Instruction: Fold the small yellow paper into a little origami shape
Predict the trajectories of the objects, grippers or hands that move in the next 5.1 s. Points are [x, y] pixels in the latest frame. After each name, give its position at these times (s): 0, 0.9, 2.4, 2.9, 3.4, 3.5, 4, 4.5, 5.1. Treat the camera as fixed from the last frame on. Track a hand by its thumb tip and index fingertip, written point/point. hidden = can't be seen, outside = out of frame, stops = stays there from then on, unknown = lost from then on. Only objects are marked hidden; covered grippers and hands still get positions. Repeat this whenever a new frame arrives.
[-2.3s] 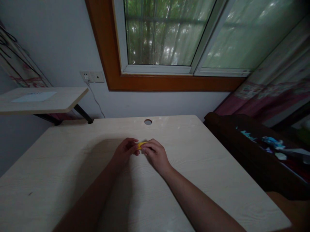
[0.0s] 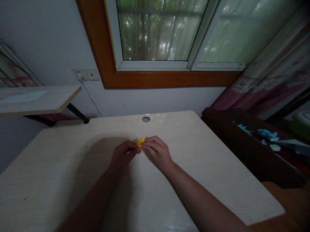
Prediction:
left hand: [140, 151]/[138, 150] [138, 149]/[136, 143] [138, 149]/[137, 149] [139, 150]/[139, 150] [138, 148]/[134, 143] [138, 147]/[134, 143] [139, 150]/[139, 149] [139, 150]/[138, 149] [138, 146]/[137, 146]
right hand: [145, 147]/[141, 145] [143, 151]/[139, 151] [143, 147]/[140, 147] [144, 146]/[141, 147] [142, 149]/[138, 151] [142, 148]/[138, 151] [144, 146]/[140, 148] [144, 145]/[142, 148] [144, 143]/[142, 142]

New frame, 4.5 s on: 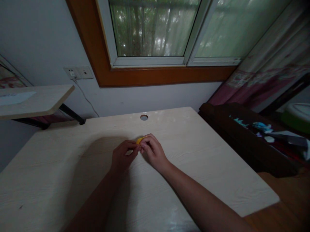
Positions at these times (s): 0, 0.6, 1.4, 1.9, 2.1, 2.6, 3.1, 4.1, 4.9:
left hand: [138, 149]/[138, 148] [138, 146]/[136, 145] [140, 148]/[135, 142] [141, 147]/[136, 142] [141, 149]/[136, 142] [142, 148]/[136, 141] [139, 146]/[136, 145] [142, 149]/[140, 151] [141, 147]/[139, 151]
right hand: [144, 144]/[141, 147] [143, 142]/[141, 141] [142, 145]/[140, 142] [142, 144]/[140, 142] [142, 144]/[140, 142] [143, 143]/[142, 140] [143, 142]/[142, 139] [142, 144]/[143, 140] [142, 144]/[145, 139]

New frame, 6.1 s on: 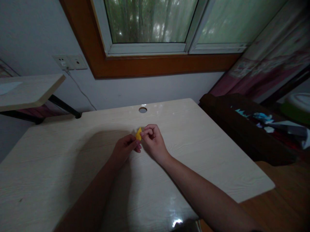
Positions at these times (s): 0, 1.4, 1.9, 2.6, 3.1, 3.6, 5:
small yellow folded paper: [139, 135] [139, 135] [139, 137] [137, 138] [137, 141] [139, 140] [142, 139]
left hand: [140, 141]/[138, 145] [141, 141]/[139, 145] [141, 142]/[138, 147] [136, 136]/[138, 142] [138, 138]/[140, 143] [141, 140]/[140, 147] [143, 143]/[142, 149]
right hand: [142, 134]/[146, 130] [143, 134]/[146, 128] [143, 132]/[146, 124] [141, 134]/[140, 133] [141, 134]/[139, 136] [141, 135]/[141, 138] [145, 131]/[146, 137]

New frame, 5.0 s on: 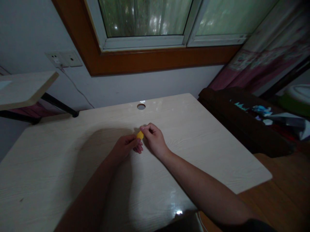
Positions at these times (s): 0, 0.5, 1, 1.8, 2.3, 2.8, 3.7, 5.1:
small yellow folded paper: [140, 135] [138, 132] [140, 134] [143, 136] [141, 133] [138, 133] [133, 134] [135, 133]
left hand: [141, 139]/[141, 145] [139, 137]/[140, 144] [141, 139]/[141, 146] [143, 142]/[144, 149] [141, 140]/[143, 146] [132, 132]/[137, 139] [130, 132]/[127, 126] [135, 136]/[134, 133]

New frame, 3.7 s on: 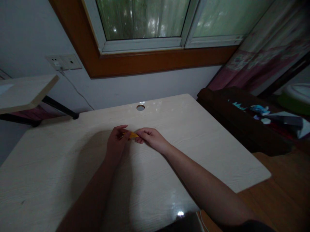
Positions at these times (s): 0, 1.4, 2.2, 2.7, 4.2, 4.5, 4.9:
left hand: [130, 133]/[127, 127] [135, 137]/[133, 134] [133, 136]/[133, 136] [132, 135]/[130, 133] [134, 138]/[133, 136] [134, 138]/[133, 135] [130, 135]/[130, 134]
right hand: [137, 133]/[135, 136] [141, 133]/[140, 129] [139, 136]/[137, 135] [138, 138]/[136, 137] [139, 134]/[138, 133] [138, 135]/[138, 130] [138, 134]/[138, 133]

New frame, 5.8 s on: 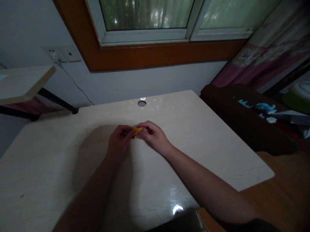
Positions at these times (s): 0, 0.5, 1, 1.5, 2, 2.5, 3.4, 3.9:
left hand: [134, 132]/[131, 130] [135, 134]/[132, 131] [136, 133]/[133, 132] [136, 134]/[134, 129] [136, 132]/[135, 131] [137, 134]/[136, 131] stops
right hand: [139, 133]/[138, 128] [138, 133]/[138, 128] [139, 133]/[138, 127] [141, 129]/[140, 126] stops

